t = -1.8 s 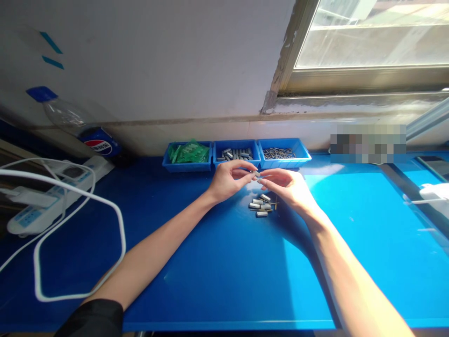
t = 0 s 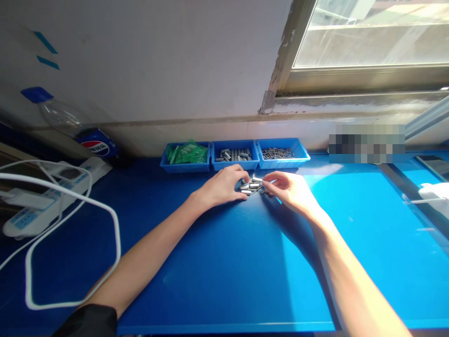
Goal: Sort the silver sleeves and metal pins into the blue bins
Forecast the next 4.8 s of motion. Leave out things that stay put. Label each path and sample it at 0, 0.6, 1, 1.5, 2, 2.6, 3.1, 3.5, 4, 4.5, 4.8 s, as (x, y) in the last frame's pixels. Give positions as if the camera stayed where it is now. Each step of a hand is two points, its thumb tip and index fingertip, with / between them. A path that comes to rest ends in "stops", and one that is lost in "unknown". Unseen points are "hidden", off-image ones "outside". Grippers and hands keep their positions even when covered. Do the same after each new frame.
silver sleeve: (257, 180) (257, 180) (257, 179) (257, 176) (245, 162) hidden hidden hidden hidden hidden hidden
silver sleeve: (245, 186) hidden hidden hidden (245, 179) (247, 179) (247, 179) (248, 179) (256, 177) (246, 169) hidden
left hand: (247, 197)/(248, 186) (242, 194)/(245, 193) (245, 190)/(246, 190) (265, 173)/(254, 182) (249, 164)/(245, 159) (243, 182)/(253, 183) (245, 182)/(250, 182) (242, 180)/(246, 178) (254, 179)/(253, 174) (251, 165)/(246, 165) (239, 159)/(243, 156)
right hand: (261, 182)/(262, 185) (262, 182)/(261, 185) (262, 182)/(261, 185) (258, 184)/(258, 179) (260, 178)/(262, 176) (265, 175)/(265, 174) (265, 174)/(266, 174) (264, 174)/(264, 174) (258, 181)/(258, 177) (261, 176)/(262, 176) (261, 177)/(261, 177)

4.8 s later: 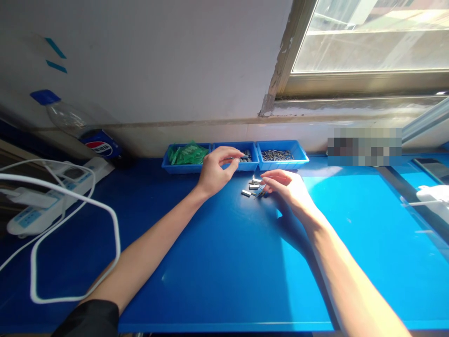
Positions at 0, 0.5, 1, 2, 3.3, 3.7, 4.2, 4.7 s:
silver sleeve: (246, 193) (245, 190) (242, 185) (236, 153) hidden hidden hidden hidden
thin metal pin: hidden (250, 194) (250, 194) (250, 194) (255, 180) (255, 180) (267, 175) hidden
left hand: (239, 160)/(243, 158) (242, 192)/(250, 195) (242, 185)/(248, 187) (239, 159)/(240, 155) (255, 184)/(252, 183) (258, 184)/(251, 179) (252, 181)/(254, 182) (247, 184)/(253, 184)
right hand: (261, 178)/(261, 178) (260, 178)/(261, 179) (260, 178)/(261, 179) (256, 179)/(257, 180) (262, 177)/(263, 177) (257, 182)/(256, 180) (268, 173)/(268, 170) (270, 171)/(271, 165)

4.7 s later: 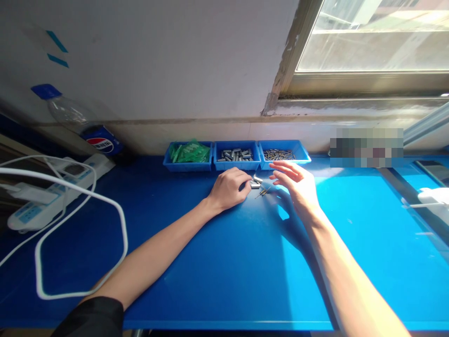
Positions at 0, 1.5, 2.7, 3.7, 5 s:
left hand: (248, 183)/(254, 183) (264, 181)/(257, 183) (252, 184)/(258, 184) (256, 179)/(256, 179) (261, 178)/(254, 174)
right hand: (272, 171)/(273, 165) (262, 178)/(262, 175) (276, 168)/(277, 163) (263, 177)/(264, 176) (261, 180)/(260, 173)

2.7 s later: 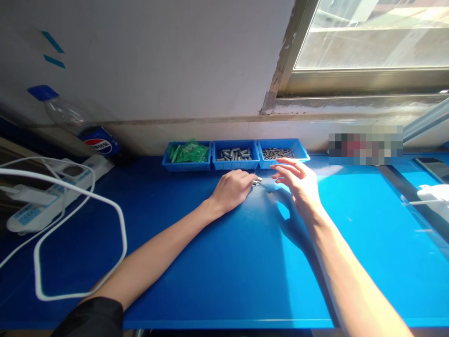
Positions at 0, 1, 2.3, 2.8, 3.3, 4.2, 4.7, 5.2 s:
left hand: (252, 183)/(257, 183) (255, 178)/(255, 178) (260, 177)/(253, 173) (257, 176)/(253, 175) (257, 194)/(265, 196) (264, 172)/(251, 176) (263, 170)/(247, 189) (256, 184)/(251, 181)
right hand: (275, 167)/(276, 162) (262, 176)/(263, 175) (260, 179)/(259, 172) (259, 178)/(260, 177) (272, 168)/(274, 159) (265, 173)/(265, 171) (256, 181)/(256, 178) (274, 167)/(277, 157)

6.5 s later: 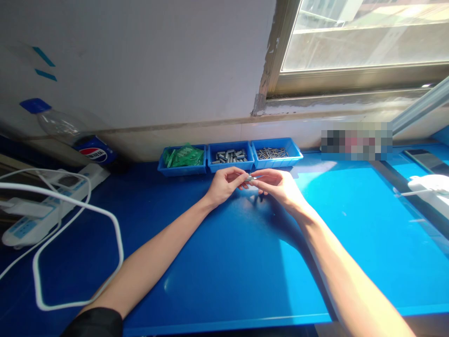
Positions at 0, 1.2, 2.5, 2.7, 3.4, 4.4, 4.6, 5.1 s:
silver sleeve: (250, 178) (251, 178) (248, 179) (242, 167) hidden hidden hidden hidden
left hand: (253, 177)/(248, 179) (239, 179)/(245, 181) (250, 179)/(248, 176) (245, 167)/(241, 164) (237, 177)/(234, 183) (231, 183)/(229, 188) (231, 184)/(229, 188) (220, 171)/(231, 161)
right hand: (249, 182)/(249, 178) (254, 182)/(249, 181) (251, 177)/(252, 178) (251, 175)/(252, 177) (237, 181)/(255, 192) (239, 185)/(250, 193) (239, 185)/(250, 193) (249, 170)/(255, 180)

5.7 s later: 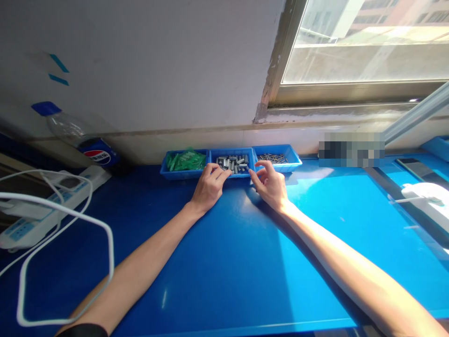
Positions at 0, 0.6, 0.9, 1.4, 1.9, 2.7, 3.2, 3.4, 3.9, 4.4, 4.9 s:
blue plastic bin: (232, 164) (233, 169) (234, 169) (234, 170) (233, 167) (230, 157) (245, 160) stops
blue plastic bin: (276, 158) (276, 158) (276, 158) (276, 158) (276, 158) (276, 158) (274, 159) (275, 163) (256, 160) (219, 163) (219, 171)
bunch of silver sleeves: (233, 165) (234, 168) (232, 172) (232, 178) (239, 190) (238, 193) (237, 192) (236, 192) (233, 194) stops
bunch of metal pins: (273, 158) (273, 158) (273, 158) (273, 158) (273, 158) (272, 159) (272, 160) (273, 163) (258, 163) (232, 167) (242, 189)
left hand: (223, 176)/(232, 172) (231, 184)/(236, 186) (245, 196)/(251, 186) (242, 194)/(248, 185) (244, 195)/(246, 179) (240, 193)/(239, 185) (251, 205)/(253, 192) (256, 206)/(257, 192) (252, 183)/(243, 154) (226, 172)/(215, 143) (231, 186)/(221, 148)
right hand: (249, 172)/(253, 167) (253, 173)/(257, 165) (252, 172)/(261, 177) (253, 173)/(263, 181) (255, 178)/(259, 184) (247, 153)/(256, 152) (264, 169)/(269, 165) (272, 176)/(280, 172) (263, 174)/(266, 173) (244, 189)/(252, 178) (245, 186)/(250, 170)

